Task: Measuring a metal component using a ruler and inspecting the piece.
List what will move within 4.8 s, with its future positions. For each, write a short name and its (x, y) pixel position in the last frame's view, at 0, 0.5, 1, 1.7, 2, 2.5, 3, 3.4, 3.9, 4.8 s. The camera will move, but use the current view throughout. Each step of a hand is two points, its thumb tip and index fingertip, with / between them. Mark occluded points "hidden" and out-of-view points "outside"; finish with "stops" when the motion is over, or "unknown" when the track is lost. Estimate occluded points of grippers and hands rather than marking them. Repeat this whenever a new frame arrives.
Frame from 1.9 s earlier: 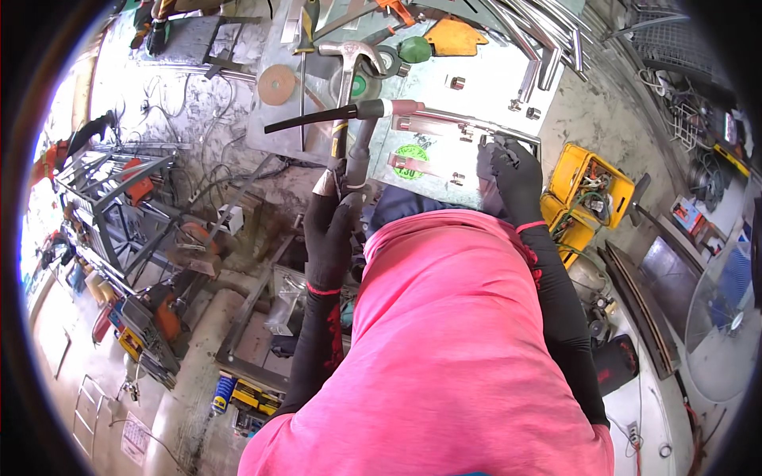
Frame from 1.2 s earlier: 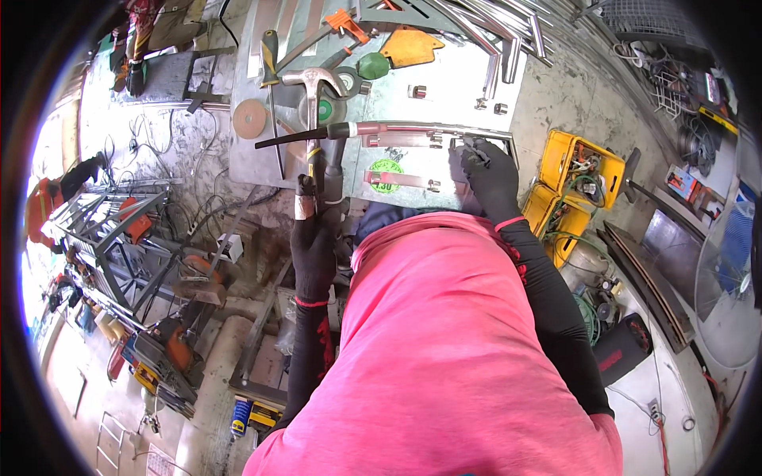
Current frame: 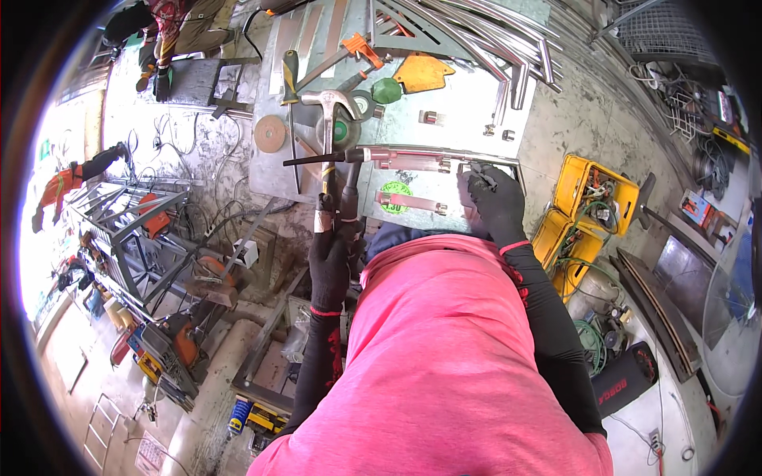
TIG welding torch: (352, 171) (354, 172) (338, 169) (341, 171) (342, 170) (344, 170) (394, 168) (418, 163) (424, 166) (429, 167)
left hand: (344, 234)/(348, 222) (345, 234)/(350, 220) (336, 233)/(342, 216) (339, 230)/(339, 213) (340, 230)/(347, 220) (341, 230)/(346, 219) (367, 228)/(372, 225) (392, 207)/(388, 210) (399, 203)/(393, 191) (407, 205)/(401, 179)
right hand: (471, 184)/(479, 171) (472, 182)/(481, 171) (471, 182)/(480, 168) (469, 180)/(480, 168) (469, 181)/(480, 168) (472, 182)/(478, 170) (471, 178)/(479, 166) (475, 172)/(479, 165) (476, 165)/(476, 169) (476, 164)/(474, 161)

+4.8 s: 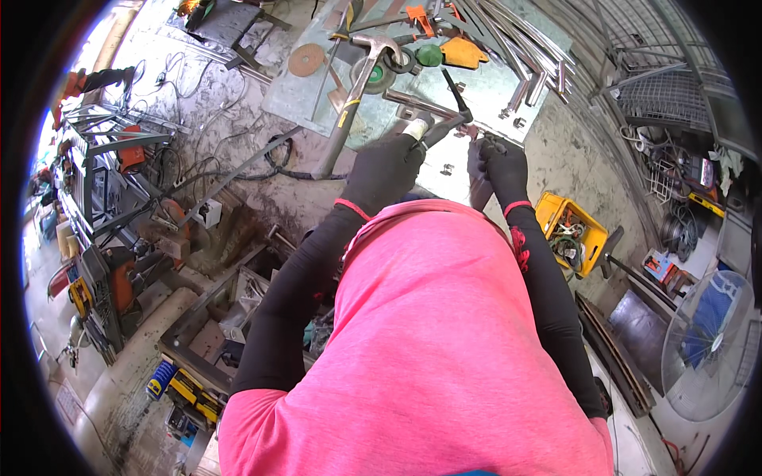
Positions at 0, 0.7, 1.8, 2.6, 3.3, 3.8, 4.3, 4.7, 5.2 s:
TIG welding torch: (451, 121) (451, 123) (453, 123) (453, 123) (453, 123) (408, 113) (408, 108) (401, 108) (399, 109)
left hand: (422, 149)/(420, 128) (423, 143)/(420, 139) (426, 147)/(418, 141) (426, 147)/(419, 143) (426, 147)/(417, 147) (406, 153)/(391, 154) (403, 151)/(393, 141) (401, 149)/(391, 147) (403, 150)/(389, 159)
right hand: (483, 145)/(480, 144) (484, 141)/(480, 145) (481, 135)/(481, 141) (483, 140)/(481, 141) (485, 138)/(481, 143) (497, 139)/(491, 139) (490, 140)/(487, 138) stops

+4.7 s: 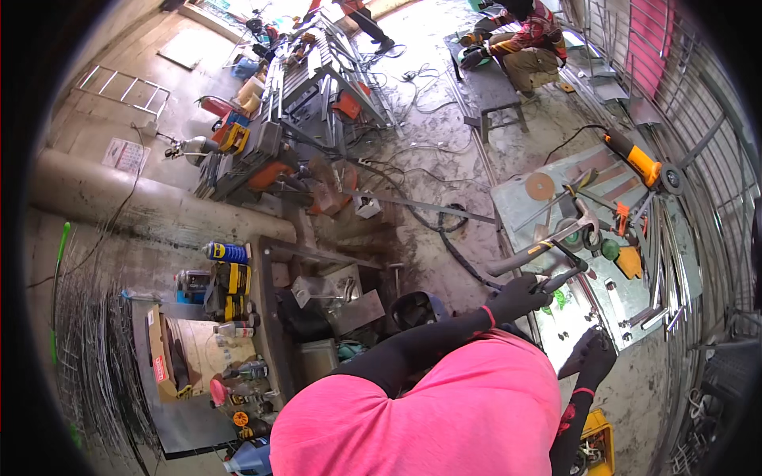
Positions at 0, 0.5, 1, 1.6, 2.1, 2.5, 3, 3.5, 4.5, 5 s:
TIG welding torch: (570, 273) (568, 272) (567, 271) (568, 272) (568, 270) (567, 271) (568, 268) (566, 270) (569, 249) (571, 269)
right hand: (597, 336)/(595, 332) (597, 339)/(596, 336) (601, 336)/(596, 336) (598, 337)/(596, 340) (604, 339)/(598, 339) (618, 337)/(609, 331) (624, 312)/(618, 293) (627, 350)/(616, 342) (533, 365)/(522, 310) (625, 357)/(604, 366)

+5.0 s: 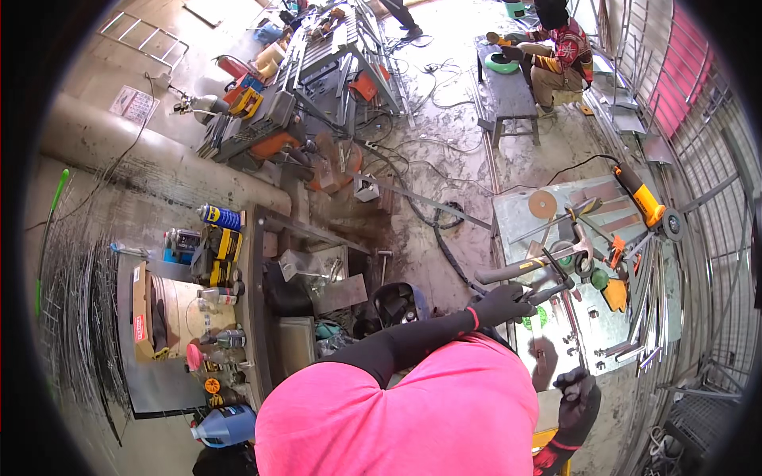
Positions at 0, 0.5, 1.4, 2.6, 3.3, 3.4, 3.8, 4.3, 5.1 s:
TIG welding torch: (557, 289) (556, 287) (537, 252) (547, 279) (548, 284) (550, 284) stops
left hand: (533, 312)/(527, 304) (534, 310)/(527, 304) (518, 314)/(524, 308) (520, 300)/(525, 299) (527, 308)/(523, 307) (528, 310)/(521, 306) (533, 310)/(526, 305) stops
right hand: (596, 384)/(574, 389) (592, 395)/(596, 385) (576, 336)/(573, 302) (563, 367)/(567, 363) (565, 367)/(565, 365) (565, 367)/(564, 367) (568, 369)/(569, 365) (569, 367)/(566, 364) (590, 350)/(598, 317)

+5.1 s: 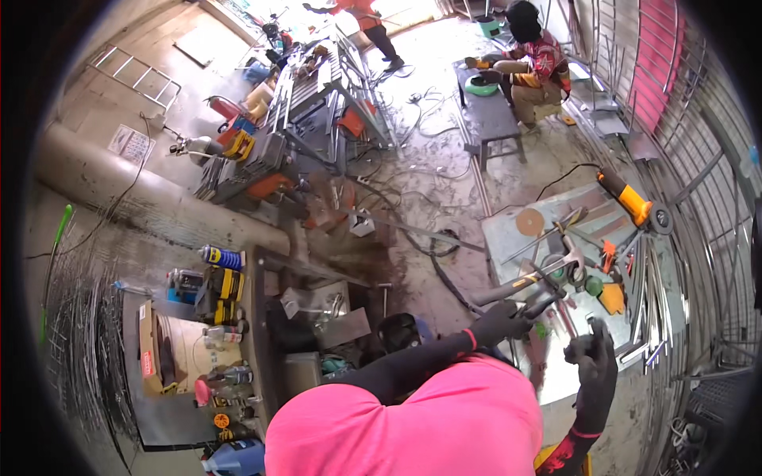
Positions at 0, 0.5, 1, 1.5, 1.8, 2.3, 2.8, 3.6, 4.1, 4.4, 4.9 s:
TIG welding torch: (548, 300) (545, 297) (543, 295) (392, 234) (442, 280) hidden hidden hidden hidden hidden hidden
left hand: (532, 326)/(525, 322) (526, 322)/(525, 321) (519, 318)/(517, 319) (403, 268)/(404, 260) (430, 296)/(428, 284) (509, 283)/(510, 283) (481, 277)/(481, 276) (505, 290)/(502, 284) (549, 316)/(538, 306) stops
right hand: (585, 356)/(591, 323) (469, 382)/(448, 329) (594, 392)/(590, 386) (559, 410)/(554, 407) (550, 411)/(545, 415) (543, 427)/(544, 425) (537, 422)/(538, 417) (553, 406)/(548, 411) (567, 388)/(564, 384) (571, 372)/(564, 376) (564, 374)/(563, 376)

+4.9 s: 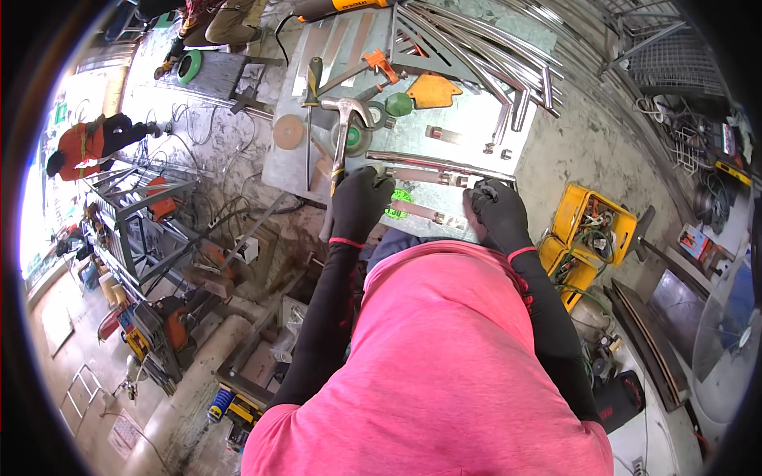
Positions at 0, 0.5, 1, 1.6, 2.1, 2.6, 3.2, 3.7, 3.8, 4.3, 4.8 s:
flat steel strip with end clips: (420, 176) (419, 175) (418, 175) (419, 175) (418, 174) (415, 176) (419, 177) (401, 175) stops
left hand: (391, 180)/(377, 182) (392, 175)/(380, 181) (392, 174)/(379, 182) (395, 171)/(381, 177) (394, 170)/(380, 177) (385, 177)/(376, 182) (389, 179)/(380, 181) (456, 195)/(452, 180) (456, 190)/(451, 180) (457, 191)/(450, 191) (462, 195)/(455, 187)
right hand: (475, 194)/(478, 192) (462, 186)/(476, 189) (460, 189)/(471, 188) (458, 192)/(468, 188) (459, 190)/(471, 189) (480, 196)/(474, 201) (479, 191)/(475, 193) (467, 188)/(465, 192) (468, 191)/(472, 187) (473, 182)/(468, 198) (475, 174)/(469, 202)

